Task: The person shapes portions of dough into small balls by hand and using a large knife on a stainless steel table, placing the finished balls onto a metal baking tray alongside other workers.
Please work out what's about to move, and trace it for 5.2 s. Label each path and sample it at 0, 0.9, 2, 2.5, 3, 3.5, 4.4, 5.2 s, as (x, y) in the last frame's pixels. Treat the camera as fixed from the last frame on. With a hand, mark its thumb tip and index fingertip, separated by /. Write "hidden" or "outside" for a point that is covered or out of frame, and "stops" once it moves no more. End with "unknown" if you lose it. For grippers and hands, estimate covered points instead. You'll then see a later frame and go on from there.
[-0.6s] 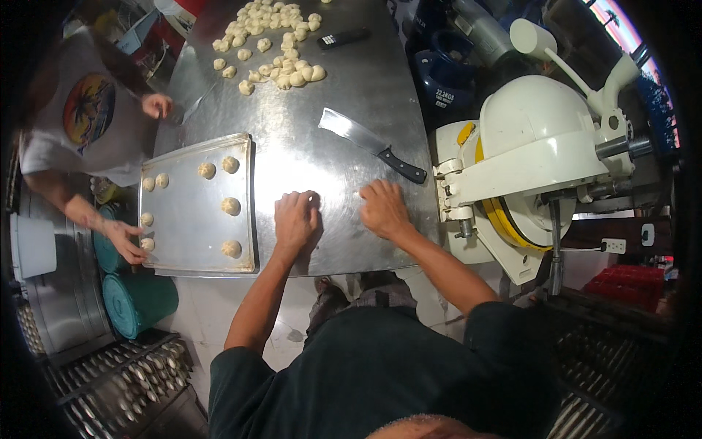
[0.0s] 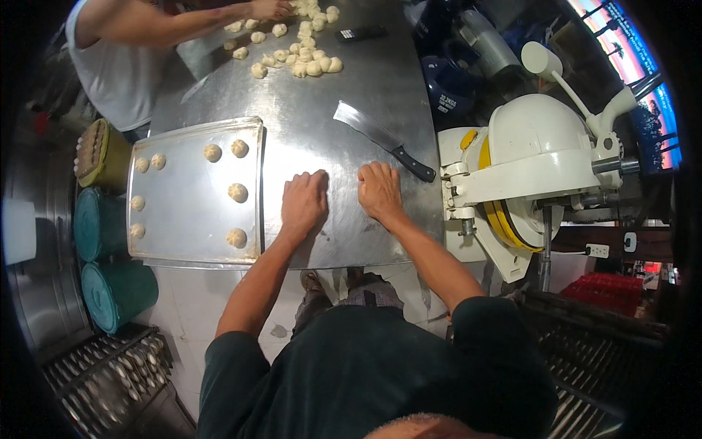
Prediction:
left hand: (320, 190)/(321, 175) (310, 212)/(306, 198) (306, 214)/(302, 198) (327, 212)/(327, 193) (332, 205)/(330, 193) (329, 209)/(330, 191) (328, 183)/(325, 163) (318, 205)/(317, 195)
right hand: (363, 183)/(361, 180) (385, 231)/(382, 227) (383, 232)/(382, 228) (383, 227)/(383, 223) (388, 209)/(387, 204) (379, 215)/(374, 211) (353, 183)/(349, 176) (379, 207)/(375, 200)

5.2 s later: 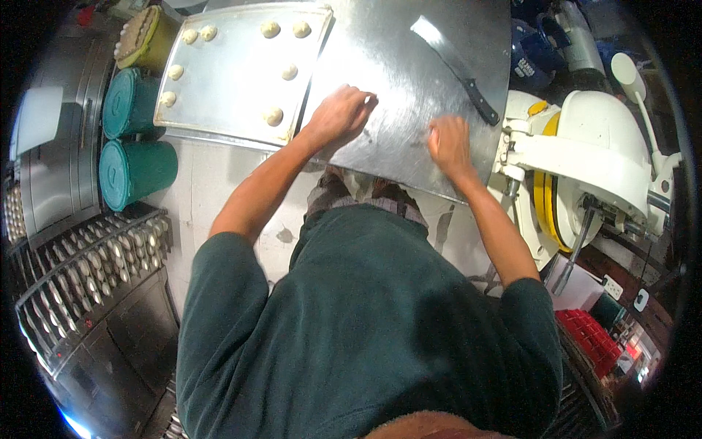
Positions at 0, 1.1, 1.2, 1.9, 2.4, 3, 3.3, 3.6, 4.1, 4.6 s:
large black-handled knife: (456, 67) (389, 129) (391, 134) (394, 140) (389, 136) (386, 140) (438, 146) (453, 160) (458, 155) (438, 146)
left hand: (367, 108)/(369, 98) (371, 120)/(362, 103) (370, 120)/(361, 104) (369, 128)/(358, 108) (370, 129)/(360, 108) (371, 133)/(361, 116) (409, 138)/(401, 113) (429, 141)/(425, 123) (427, 143)/(419, 118) (425, 145)/(419, 125)
right hand: (429, 131)/(427, 122) (407, 176)/(419, 170) (410, 181)/(422, 177) (414, 186)/(424, 184) (407, 171)/(417, 170) (401, 175)/(412, 174) (449, 194)/(458, 196) (461, 200)/(467, 202) (465, 204)/(470, 208) (447, 183)/(455, 186)

